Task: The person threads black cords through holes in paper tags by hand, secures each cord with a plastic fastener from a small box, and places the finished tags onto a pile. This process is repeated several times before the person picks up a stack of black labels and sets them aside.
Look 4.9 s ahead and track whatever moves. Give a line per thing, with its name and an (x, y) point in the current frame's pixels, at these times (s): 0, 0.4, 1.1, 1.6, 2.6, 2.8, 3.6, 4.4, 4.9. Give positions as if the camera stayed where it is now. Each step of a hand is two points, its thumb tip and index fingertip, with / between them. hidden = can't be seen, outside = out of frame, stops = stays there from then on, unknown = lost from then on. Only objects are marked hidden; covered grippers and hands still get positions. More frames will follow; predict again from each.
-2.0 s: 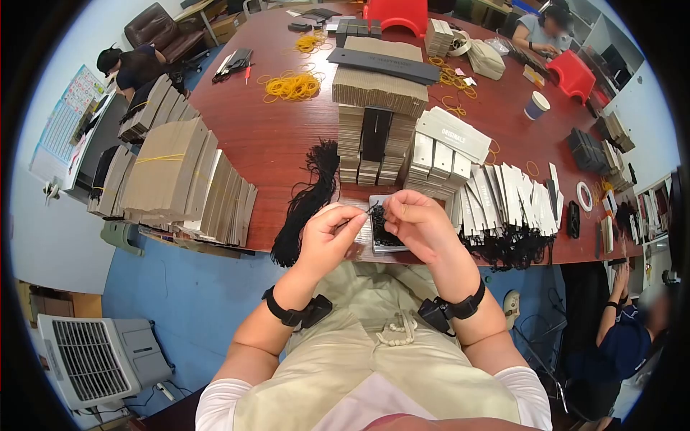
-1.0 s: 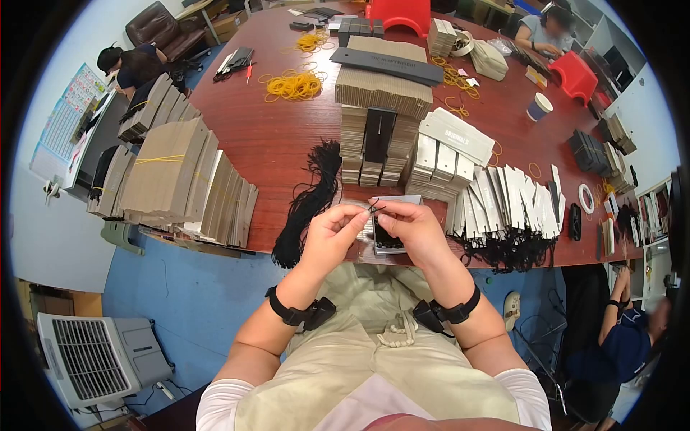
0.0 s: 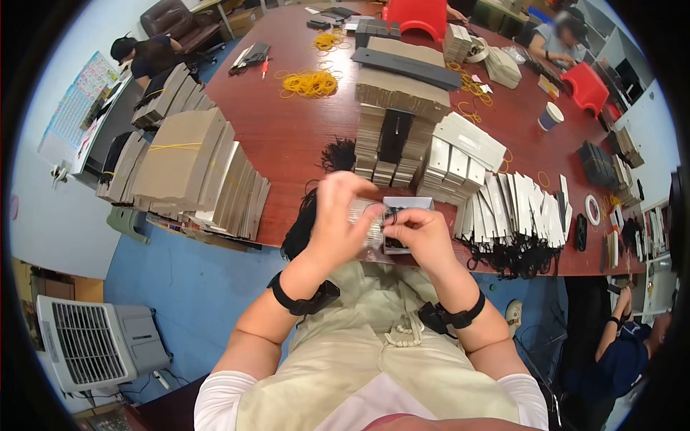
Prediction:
black cord: (386, 215) (397, 208) (401, 209) (404, 212) (391, 215) (384, 218) (385, 226) (385, 215) (370, 206)
left hand: (376, 205)/(368, 188) (386, 221)/(384, 214) (380, 224)/(386, 213) (382, 225)/(382, 221) (375, 209)/(375, 212) (376, 211)/(375, 216) (377, 221)/(374, 232) (380, 211)/(380, 228) (366, 211)/(364, 227)
right hand: (386, 231)/(386, 229) (391, 220)/(392, 217) (396, 220)/(404, 218) (399, 221)/(405, 221) (395, 222)/(391, 207) (395, 224)/(394, 224) (402, 231)/(400, 227) (469, 153)/(474, 139) (471, 154)/(475, 142)

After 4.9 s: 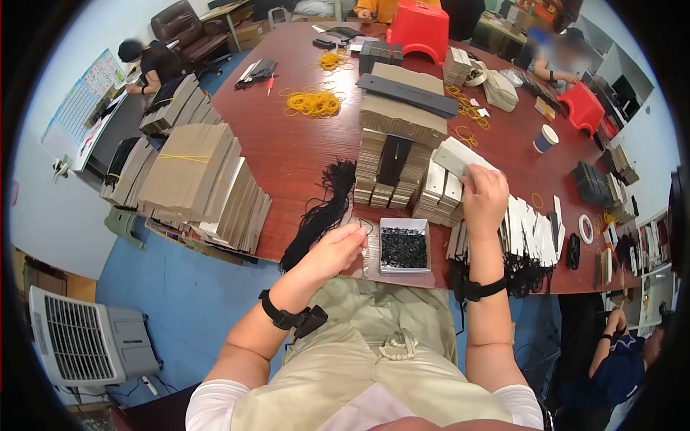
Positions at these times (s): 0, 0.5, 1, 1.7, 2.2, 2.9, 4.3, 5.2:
black cord: (368, 226) (367, 225) (383, 179) (373, 186) (374, 195) (377, 194) (387, 206) (387, 241)
white paper tag: (461, 159) (468, 151) (400, 169) (404, 162) (407, 171) (379, 206) (376, 234) (375, 241)
black paper tag: (394, 159) (394, 159) (394, 159) (403, 150) (409, 176) (381, 209) hidden hidden
left hand: (364, 231)/(361, 246) (363, 229)/(363, 244) (387, 186)/(391, 201) (370, 185)/(373, 202) (367, 199)/(376, 206) (367, 206)/(376, 215) (370, 249)/(375, 221) (375, 255)/(380, 228)
right hand: (466, 178)/(470, 166) (480, 163)/(485, 159) (403, 180)/(405, 178) (401, 164)/(419, 156) (411, 182)/(426, 184) (392, 208)/(383, 186) (386, 216)/(377, 208) (399, 244)/(401, 262)

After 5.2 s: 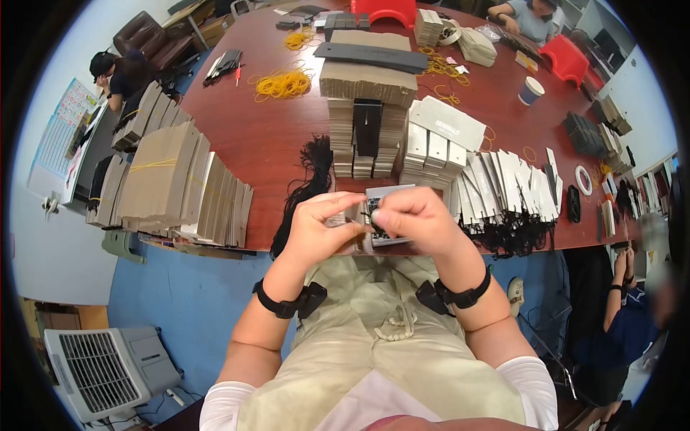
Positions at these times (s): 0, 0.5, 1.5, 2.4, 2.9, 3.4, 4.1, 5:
black cord: (370, 213) (523, 223) hidden hidden hidden hidden hidden hidden
white paper tag: (356, 215) (499, 174) hidden hidden hidden hidden hidden hidden
black cord: hidden (323, 192) (352, 208) (357, 215) (337, 199) (371, 201) (347, 197) (366, 203)
left hand: (361, 229)/(362, 200) (335, 202)/(326, 188) (349, 204)/(349, 203) (358, 190)/(374, 214) (298, 164)/(309, 163) (364, 191)/(373, 182) (338, 176)/(347, 183) (365, 203)/(363, 169)
right hand: (379, 215)/(386, 234) (528, 198)/(523, 201) (365, 222)/(358, 191) (367, 212)/(364, 211) (424, 257)/(411, 243) (385, 202)/(379, 200) (357, 210)/(354, 218) (376, 198)/(370, 193)

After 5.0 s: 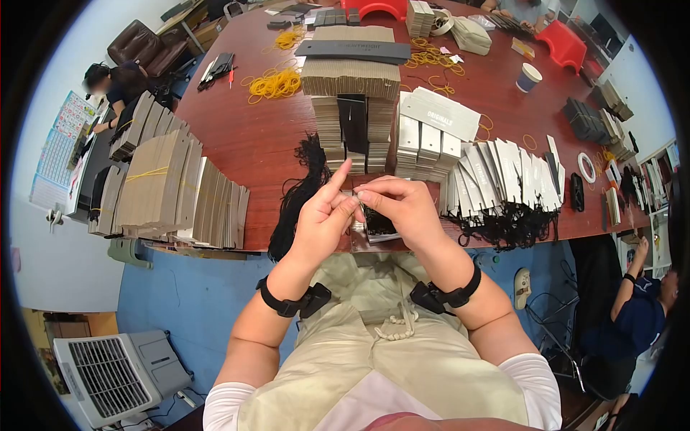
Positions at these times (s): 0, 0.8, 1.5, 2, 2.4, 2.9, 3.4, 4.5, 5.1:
black cord: (356, 199) (363, 198) (363, 200) (356, 200) (361, 198) (365, 203) (366, 203) (366, 209) (366, 199)
small black plastic fastener: hidden hidden hidden (382, 200) (386, 196) (382, 192) (379, 191) (369, 209) (364, 220)
left hand: (355, 200)/(352, 166) (360, 205)/(359, 177) (359, 207)/(359, 208) (356, 207)/(357, 205) (360, 207)/(359, 205) (361, 210)/(362, 206) (362, 211)/(363, 207) (365, 217)/(368, 219) (362, 201)/(357, 189)
right hand: (365, 195)/(360, 189) (375, 195)/(365, 194) (372, 208)/(372, 205) (388, 204)/(388, 199) (390, 198)/(389, 195) (391, 191)/(385, 185) (386, 187)/(379, 184) (376, 203)/(370, 204) (368, 220)/(369, 214)

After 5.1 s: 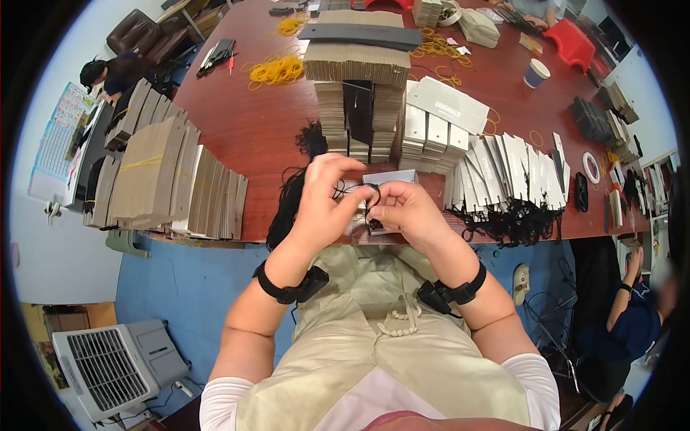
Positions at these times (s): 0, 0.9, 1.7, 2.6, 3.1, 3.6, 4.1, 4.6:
black cord: (370, 191) (373, 193) (377, 190) (380, 189) (375, 200) (365, 205) (369, 203) (370, 225)
small black plastic fastener: (368, 212) (368, 204) (369, 198) (368, 200) (367, 199) hidden hidden hidden
left hand: (366, 193)/(360, 180) (366, 202)/(365, 204) (362, 207)/(364, 200) (359, 202)/(364, 199) (356, 204)/(358, 202) (355, 210)/(357, 208) (366, 206)/(368, 214) (359, 234)/(360, 237)
right hand: (371, 213)/(373, 207) (372, 206)/(375, 203) (377, 196)/(382, 194) (376, 204)/(384, 201) (376, 207)/(375, 183) (376, 208)/(374, 206) (376, 201)/(374, 202) (385, 220)/(387, 215)

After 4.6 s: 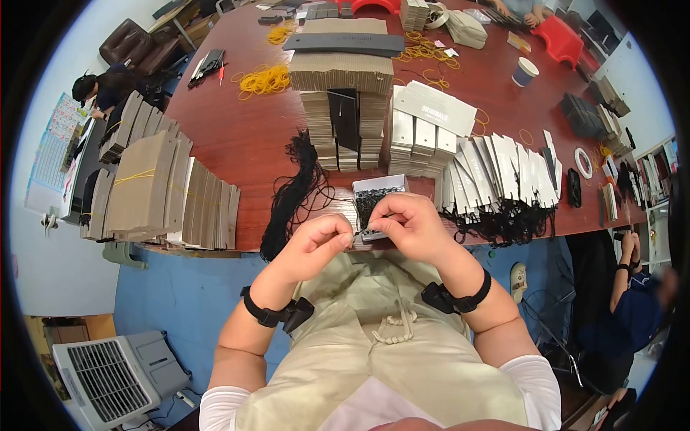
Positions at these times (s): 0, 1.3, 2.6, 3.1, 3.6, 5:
black cord: (360, 232) (332, 192) (325, 161) (332, 126) (329, 153) (361, 190)
white paper tag: (436, 108) (351, 135) (344, 116) (349, 132) (326, 156) (360, 210)
black paper tag: (344, 119) (344, 119) (343, 131) (337, 140) (337, 168) hidden
left hand: (349, 240)/(350, 243) (329, 171)/(339, 175) (324, 137)/(331, 143) (343, 156)/(333, 147) (324, 167)/(324, 169) (350, 188)/(345, 158)
right hand: (374, 226)/(376, 220) (365, 147)/(370, 136) (355, 131)/(364, 126) (360, 140)/(365, 134) (344, 152)/(346, 139) (374, 189)/(361, 177)

